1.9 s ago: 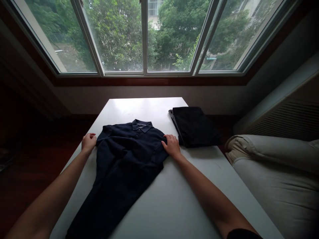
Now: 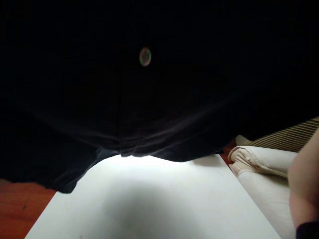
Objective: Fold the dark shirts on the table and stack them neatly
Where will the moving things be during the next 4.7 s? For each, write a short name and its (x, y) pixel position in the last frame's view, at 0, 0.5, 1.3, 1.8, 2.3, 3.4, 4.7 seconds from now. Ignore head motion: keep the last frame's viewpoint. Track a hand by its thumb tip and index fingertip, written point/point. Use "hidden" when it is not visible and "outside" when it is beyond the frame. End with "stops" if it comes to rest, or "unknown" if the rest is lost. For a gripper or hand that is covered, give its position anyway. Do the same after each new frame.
navy short-sleeved button shirt: hidden (136, 163) (143, 171) (143, 171) (143, 171) (144, 167) (145, 160)

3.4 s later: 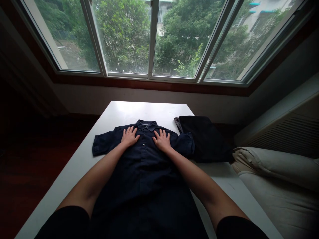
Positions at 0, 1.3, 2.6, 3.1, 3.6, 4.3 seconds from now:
navy short-sleeved button shirt: (144, 174) (145, 165) (139, 166) (138, 167) (134, 164) (131, 166)
left hand: (139, 135)/(137, 128) (139, 124)/(137, 119) (200, 220)/(200, 213) (183, 230)/(183, 228) (166, 225)/(170, 225) (144, 222)/(143, 234)
right hand: (153, 137)/(155, 131) (151, 124)/(153, 120) (179, 121)/(181, 119) (162, 116)/(162, 116) unknown

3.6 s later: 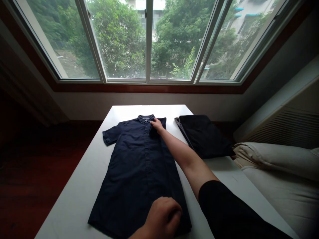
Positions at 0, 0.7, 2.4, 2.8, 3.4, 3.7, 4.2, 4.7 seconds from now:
left hand: (178, 217)/(182, 217) (158, 215)/(158, 227) (168, 205)/(171, 187) (168, 205)/(171, 187) (169, 206)/(171, 187) (172, 210)/(174, 191) (176, 219)/(179, 200) (177, 219)/(182, 201)

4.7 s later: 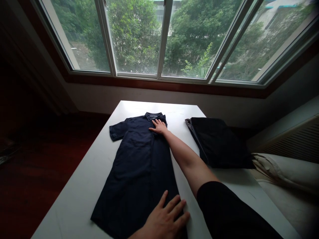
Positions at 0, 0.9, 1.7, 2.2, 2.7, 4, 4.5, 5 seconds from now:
navy short-sleeved button shirt: (142, 167) (142, 168) (141, 170) (141, 168) (142, 166) (142, 168) (145, 173) (149, 174)
left hand: (186, 234)/(192, 215) outside/(194, 216) outside/(194, 217) outside/(193, 216) (187, 236)/(192, 213) outside/(194, 217) outside/(202, 225) (197, 237)/(203, 221)
right hand: (149, 129)/(153, 121) (154, 129)/(153, 125) (153, 136)/(152, 129) (155, 131)/(151, 131) (152, 130)/(151, 125) (152, 132)/(153, 126) (153, 135)/(154, 129) (159, 137)/(159, 131)

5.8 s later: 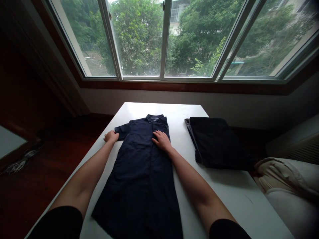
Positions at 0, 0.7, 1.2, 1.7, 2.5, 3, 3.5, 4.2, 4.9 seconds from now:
navy short-sleeved button shirt: (144, 167) (148, 168) (147, 174) (151, 173) (149, 173) (152, 171) (149, 169) stops
left hand: (119, 132)/(116, 133) (131, 159)/(132, 148) (114, 190)/(114, 192) (143, 223)/(153, 205) (138, 220)/(149, 208) (143, 198)/(152, 179) (140, 199)/(148, 187) (139, 238)/(156, 204) (142, 226)/(156, 212)
right hand: (153, 139)/(153, 133) (156, 134)/(160, 126) (153, 119)/(155, 110) (161, 123)/(163, 119) unknown

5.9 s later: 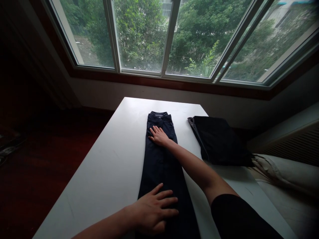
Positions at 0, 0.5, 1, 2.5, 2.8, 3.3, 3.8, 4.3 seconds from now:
navy short-sleeved button shirt: (162, 167) (163, 167) (163, 165) (160, 166) (161, 166) (160, 163) stops
left hand: (169, 228)/(181, 215) (172, 237)/(182, 211) (169, 219)/(174, 190) (138, 172)/(139, 176) (141, 171)/(140, 174) (166, 216)/(164, 206) (168, 223)/(161, 214) (168, 212)/(171, 193)
right hand: (149, 137)/(150, 129) (152, 130)/(154, 124) (151, 125)/(151, 122) (148, 115)/(145, 113) (149, 116)/(149, 116) (147, 122)/(149, 120) (149, 121)/(150, 120) (154, 121)/(154, 121)

